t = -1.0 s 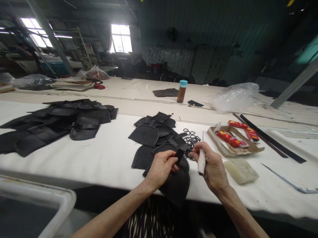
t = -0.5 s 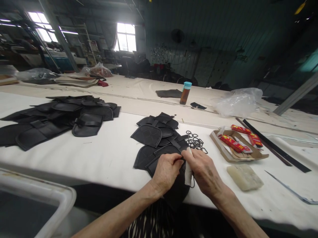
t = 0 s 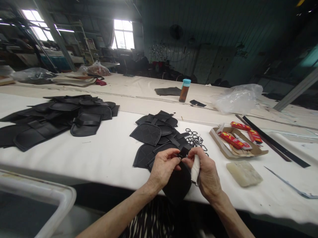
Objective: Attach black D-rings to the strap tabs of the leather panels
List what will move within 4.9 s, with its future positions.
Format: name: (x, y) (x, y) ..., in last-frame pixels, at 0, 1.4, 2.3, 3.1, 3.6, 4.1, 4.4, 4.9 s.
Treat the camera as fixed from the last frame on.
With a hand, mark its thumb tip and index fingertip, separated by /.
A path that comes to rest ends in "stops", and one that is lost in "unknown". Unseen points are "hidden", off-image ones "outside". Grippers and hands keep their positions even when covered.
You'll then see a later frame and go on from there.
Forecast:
awl with white wrapped handle: (196, 167) (195, 211) (190, 189) (188, 189) (200, 178) (199, 177) (195, 180) (185, 181)
black leather panel with strap tab: (176, 182) (176, 167) (173, 168) (173, 168) (172, 175) (172, 176) (171, 176) (168, 176)
left hand: (181, 159)/(182, 154) (179, 166)/(182, 173) (181, 174)/(183, 182) (179, 171)/(180, 186) (174, 177)/(179, 188) (175, 179)/(178, 184) (174, 180)/(179, 185) (177, 180)/(182, 174)
right hand: (187, 159)/(189, 159) (187, 187)/(186, 195) (183, 176)/(186, 180) (182, 176)/(186, 183) (185, 168)/(193, 169) (183, 170)/(191, 169) (182, 173)/(189, 171) (183, 177)/(182, 170)

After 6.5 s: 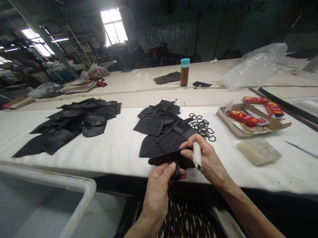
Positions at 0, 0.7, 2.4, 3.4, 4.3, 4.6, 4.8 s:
awl with white wrapped handle: (197, 154) hidden (277, 174) (211, 163) (240, 189) (250, 194) (251, 195)
black leather panel with strap tab: (171, 159) (176, 158) (173, 153) (172, 154) (172, 154) (172, 155) (172, 156)
left hand: (175, 163)/(181, 168) (175, 160)/(177, 165) (174, 154)/(177, 156) (174, 155)/(178, 157) (174, 153)/(176, 158) stops

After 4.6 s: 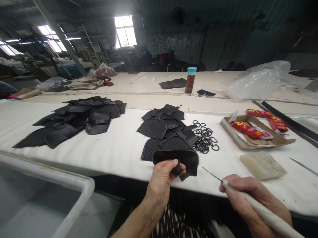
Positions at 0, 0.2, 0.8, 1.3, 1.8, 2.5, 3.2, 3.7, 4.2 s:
awl with white wrapped handle: (258, 208) (259, 210) (267, 209) (263, 204) (244, 181) (195, 158) (229, 147) (235, 141) (227, 135)
black leather panel with strap tab: (176, 161) (176, 161) (76, 95) (76, 107) stops
black leather panel with strap tab: (176, 144) (176, 144) (176, 144) (179, 155) (171, 156) (169, 156) (185, 151) (197, 161) (201, 165)
black D-ring: hidden hidden hidden hidden hidden hidden (205, 142) (207, 134) (203, 140)
left hand: (178, 159)/(181, 165) (178, 160)/(180, 166) (122, 96)/(126, 99) (201, 151)/(191, 144) (181, 154)/(188, 152) (166, 143)/(171, 144) (184, 139)/(186, 145) (194, 145)/(199, 154) (195, 151)/(196, 160)
right hand: (230, 190)/(233, 191) (229, 193)/(233, 193) (232, 184)/(234, 188) (233, 179)/(236, 181) (226, 165)/(221, 165) (195, 150)/(191, 155) (210, 140)/(216, 141) (214, 132)/(218, 133) (208, 138)/(211, 136)

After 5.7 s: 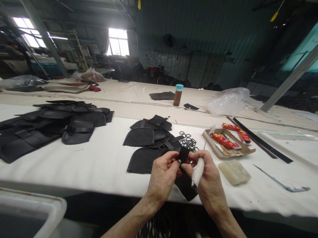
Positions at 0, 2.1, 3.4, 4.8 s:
awl with white wrapped handle: (198, 171) (198, 223) outside (190, 204)
black leather panel with strap tab: (185, 181) (173, 189) (172, 207) (170, 181)
left hand: (181, 162)/(182, 157) (181, 202)/(185, 197) (182, 224)/(183, 224) (177, 187)/(179, 189)
right hand: (186, 162)/(192, 159) (184, 195)/(184, 196) (182, 222)/(181, 231) (182, 190)/(186, 194)

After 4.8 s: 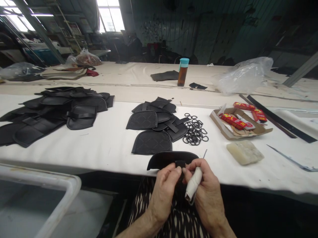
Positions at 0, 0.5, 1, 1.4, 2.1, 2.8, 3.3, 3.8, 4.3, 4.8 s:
awl with white wrapped handle: (194, 182) (194, 182) (207, 181) (200, 163) (201, 167) (188, 171) (190, 170) (194, 156) stops
black leather panel with strap tab: (173, 161) (172, 163) (177, 164) (171, 162) (170, 164) (169, 166) (169, 166) (171, 163) stops
left hand: (181, 168)/(183, 169) (185, 167)/(188, 176) (180, 165)/(187, 175) (172, 164)/(176, 173) (171, 166)/(178, 175) (172, 166)/(179, 171) (172, 166)/(179, 176) (173, 167)/(177, 177) (173, 167)/(177, 177) (172, 163)/(176, 171)
right hand: (185, 170)/(190, 173) (186, 171)/(191, 173) (196, 170)/(201, 170) (184, 156)/(192, 156) (184, 158)/(192, 158) (180, 165)/(185, 158) (179, 164)/(185, 159) (180, 155)/(186, 151) (180, 155)/(187, 152) (182, 153)/(188, 150)

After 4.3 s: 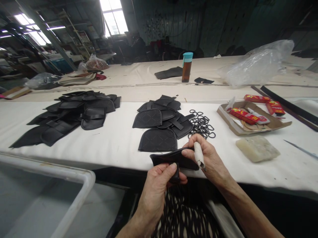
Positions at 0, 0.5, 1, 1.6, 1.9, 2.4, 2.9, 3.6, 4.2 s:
awl with white wrapped handle: (199, 154) (200, 152) (233, 158) outside outside (311, 159) (273, 170) (217, 164) (207, 169)
black leather panel with strap tab: (174, 159) (174, 158) (176, 155) (172, 149) (173, 145) (174, 145) (175, 151) stops
left hand: (177, 163)/(181, 173) (176, 159)/(180, 167) (177, 155)/(179, 163) (173, 152)/(177, 154) (173, 148)/(177, 148) (172, 149)/(177, 148) (174, 149)/(176, 153) (174, 151)/(179, 155) (174, 151)/(179, 154)
right hand: (184, 151)/(191, 149) (185, 149)/(192, 147) (212, 147)/(220, 149) (310, 163)/(285, 161) (291, 148)/(293, 161) (279, 143)/(283, 155) (271, 164)/(271, 171) (198, 154)/(197, 160) (187, 159)/(188, 162)

